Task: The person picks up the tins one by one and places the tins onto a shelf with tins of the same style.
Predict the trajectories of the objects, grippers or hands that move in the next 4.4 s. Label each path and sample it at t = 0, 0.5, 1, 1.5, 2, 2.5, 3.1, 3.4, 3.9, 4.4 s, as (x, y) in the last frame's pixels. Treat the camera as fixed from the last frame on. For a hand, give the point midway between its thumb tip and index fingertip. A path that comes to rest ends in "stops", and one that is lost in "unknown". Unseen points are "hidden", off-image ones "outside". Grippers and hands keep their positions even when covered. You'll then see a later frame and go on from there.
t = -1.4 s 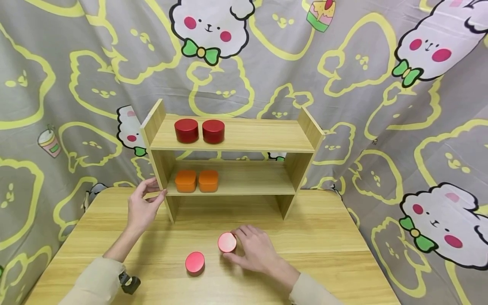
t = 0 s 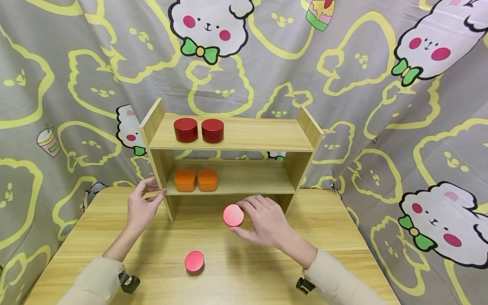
round red tin: (233, 216) (234, 201) (242, 178) (247, 160) (248, 149) (247, 143) (243, 138) (242, 138) (241, 135) (240, 132)
right hand: (234, 219) (236, 204) (243, 180) (250, 162) (249, 151) (248, 145) (244, 139) (244, 137) (241, 133) (241, 129)

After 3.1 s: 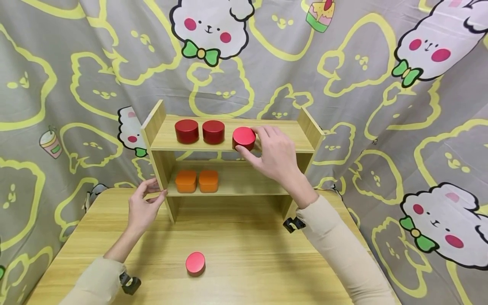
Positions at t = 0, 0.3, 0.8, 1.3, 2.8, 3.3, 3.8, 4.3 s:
right hand: (245, 140) (244, 138) (242, 134) (241, 130) (253, 154) (251, 178) (244, 201) (234, 224)

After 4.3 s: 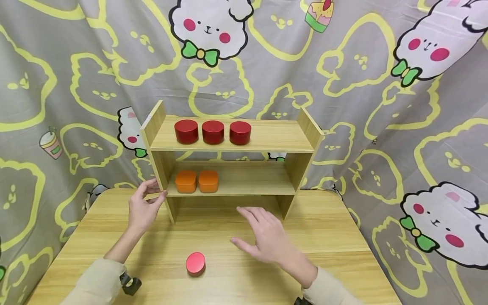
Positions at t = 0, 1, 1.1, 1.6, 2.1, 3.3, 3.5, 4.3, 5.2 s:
round red tin: (195, 264) (195, 264) (195, 264) (195, 264) (195, 264) (195, 264) (195, 264) (202, 266) (219, 258)
right hand: (234, 224) (219, 253) (217, 255) (210, 262) (204, 265) (196, 266) (195, 266) (201, 269) (219, 262)

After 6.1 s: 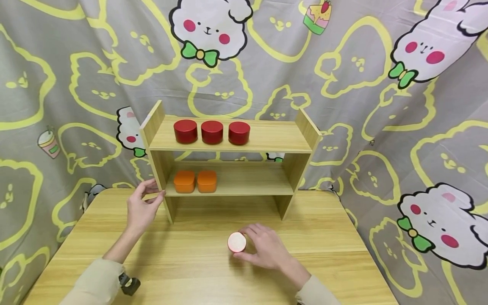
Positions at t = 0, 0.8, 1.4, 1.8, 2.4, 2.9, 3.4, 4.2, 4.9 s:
round red tin: (237, 243) (248, 231) (253, 222) (257, 214) (264, 199) (269, 180) (272, 164) (270, 150) (269, 142)
right hand: (236, 248) (249, 235) (253, 225) (257, 217) (264, 201) (270, 181) (273, 164) (270, 150) (270, 142)

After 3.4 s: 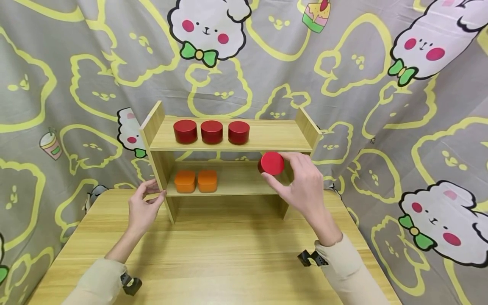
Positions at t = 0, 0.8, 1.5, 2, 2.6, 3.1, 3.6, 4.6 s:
round red tin: (271, 164) (269, 150) (268, 142) (267, 140) (265, 138) (265, 134) stops
right hand: (272, 164) (270, 150) (269, 142) (268, 139) (267, 135) (265, 134) (265, 132) (275, 148)

